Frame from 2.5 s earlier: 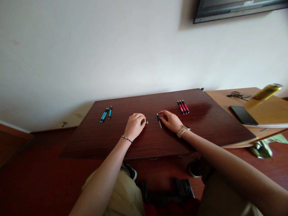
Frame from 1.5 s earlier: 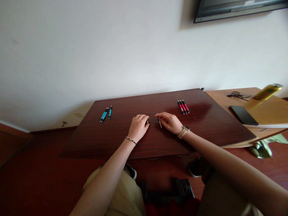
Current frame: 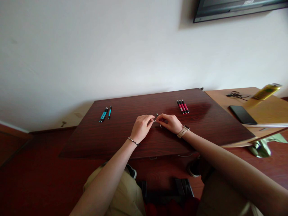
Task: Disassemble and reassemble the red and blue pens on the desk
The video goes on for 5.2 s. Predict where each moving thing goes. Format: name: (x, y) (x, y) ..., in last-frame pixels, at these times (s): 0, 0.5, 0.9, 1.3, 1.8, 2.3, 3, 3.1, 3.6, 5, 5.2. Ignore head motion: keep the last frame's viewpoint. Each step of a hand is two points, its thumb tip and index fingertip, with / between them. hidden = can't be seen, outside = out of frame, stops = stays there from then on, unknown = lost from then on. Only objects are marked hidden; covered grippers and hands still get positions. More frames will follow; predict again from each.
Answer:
right hand: (158, 122)/(157, 121) (157, 124)/(155, 122) (157, 124)/(154, 119) (158, 123)/(155, 118) (158, 123)/(155, 118) (158, 122)/(158, 119) (158, 122)/(159, 120) (159, 122)/(159, 120) (160, 122)/(160, 120) (157, 125)/(158, 128) (157, 125)/(156, 124)

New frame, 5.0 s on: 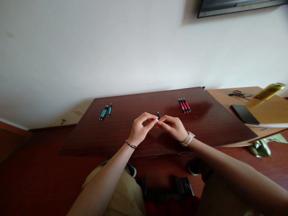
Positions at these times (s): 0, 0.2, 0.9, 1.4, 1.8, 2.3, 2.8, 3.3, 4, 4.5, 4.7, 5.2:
blue pen barrel: hidden hidden (140, 120) (145, 118) (160, 118) (164, 116) (165, 117) (163, 121) (162, 121) (156, 116) (151, 115) (152, 117)
small white pen clicker piece: (158, 121) (158, 120) (163, 117) (169, 116) (171, 111) hidden hidden hidden hidden hidden hidden hidden
left hand: (157, 121)/(157, 120) (156, 121)/(159, 119) (144, 128)/(143, 111) (147, 126)/(147, 111) (160, 126)/(163, 112) (165, 121)/(163, 111) (166, 120)/(165, 114) (163, 117)/(166, 114) (159, 115)/(164, 115) (153, 112)/(158, 111) (150, 111)/(152, 112) (152, 112)/(153, 116)
right hand: (159, 123)/(159, 127) (158, 123)/(157, 123) (163, 119)/(163, 118) (169, 118)/(168, 117) (172, 113)/(170, 113) (170, 113)/(168, 113) (168, 115)/(166, 115) (166, 117)/(164, 115) (166, 118)/(164, 116) (167, 115)/(163, 113) (163, 121)/(159, 116) (161, 122)/(158, 118)

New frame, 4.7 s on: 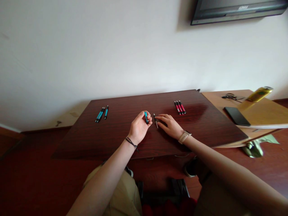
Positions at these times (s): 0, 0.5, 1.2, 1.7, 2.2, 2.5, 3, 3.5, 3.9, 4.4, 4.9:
blue pen barrel: (146, 117) (148, 119) (148, 122) (149, 124) (153, 124) (153, 124) (153, 124) (152, 125) (153, 120) (148, 120) (147, 118)
black pen grip with ink refill: (156, 120) (156, 118) (156, 113) (162, 109) (161, 111) (158, 114) (157, 116) stops
left hand: (145, 113)/(147, 114) (147, 114)/(148, 118) (146, 115)/(145, 123) (150, 118)/(154, 123) (153, 118)/(157, 126) (153, 117)/(155, 125) (152, 118)/(157, 125) (152, 118)/(157, 123) (155, 123)/(155, 119) (153, 121)/(154, 119) (151, 120)/(152, 118)
right hand: (158, 123)/(155, 118) (157, 124)/(154, 120) (160, 118)/(159, 115) (160, 114)/(159, 113) (158, 117)/(157, 117) (156, 122)/(154, 119) (159, 118)/(155, 116) (158, 119)/(156, 118) (159, 118)/(159, 117) (159, 119)/(160, 123) (160, 119)/(159, 117)

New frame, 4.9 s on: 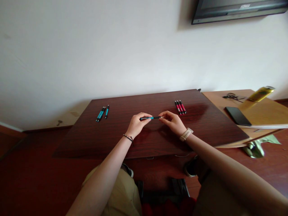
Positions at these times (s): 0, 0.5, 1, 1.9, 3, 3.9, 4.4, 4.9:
right hand: (160, 119)/(160, 117) (160, 117)/(160, 118) (162, 115)/(162, 124) (162, 115)/(162, 119) (162, 115)/(162, 118) (163, 113)/(164, 122) (162, 116)/(162, 116) (162, 115)/(163, 121)

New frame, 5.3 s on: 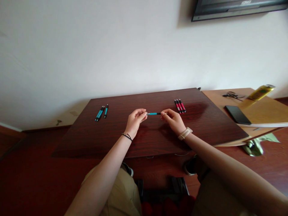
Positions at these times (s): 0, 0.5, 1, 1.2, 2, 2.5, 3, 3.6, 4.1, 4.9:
blue pen barrel: (150, 114) (152, 112) (152, 112) (152, 113) (159, 121) (158, 118) stops
left hand: (147, 114)/(146, 112) (144, 112)/(142, 111) (144, 113)/(142, 111) (145, 114)/(144, 113) (129, 122)/(133, 118) (133, 123)/(137, 123) (139, 123)/(143, 123) (140, 123)/(143, 124) (140, 124)/(144, 125) (148, 123)/(150, 122)
right hand: (162, 113)/(162, 116) (164, 112)/(163, 112) (164, 112)/(163, 112) (164, 113)/(163, 111) (160, 117)/(159, 117) (156, 121)/(156, 120) (156, 123)/(156, 120) (156, 124)/(157, 121) (156, 125)/(155, 118) (156, 122)/(155, 119)

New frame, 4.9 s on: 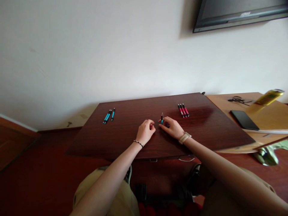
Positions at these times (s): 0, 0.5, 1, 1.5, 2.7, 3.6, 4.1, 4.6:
blue pen barrel: (162, 122) (167, 119) (163, 120) stops
black pen grip with ink refill: (162, 116) (176, 112) (172, 113) (170, 114) (170, 113) (173, 115) stops
left hand: (152, 126)/(154, 125) (155, 124)/(156, 124) (157, 126)/(156, 126) (157, 130)/(156, 125) (158, 131)/(157, 127) (152, 123)/(153, 125) stops
right hand: (160, 125)/(159, 122) (166, 120)/(165, 118) (162, 120)/(162, 119) (161, 122)/(160, 121) (162, 121)/(162, 122) (163, 120)/(161, 120) stops

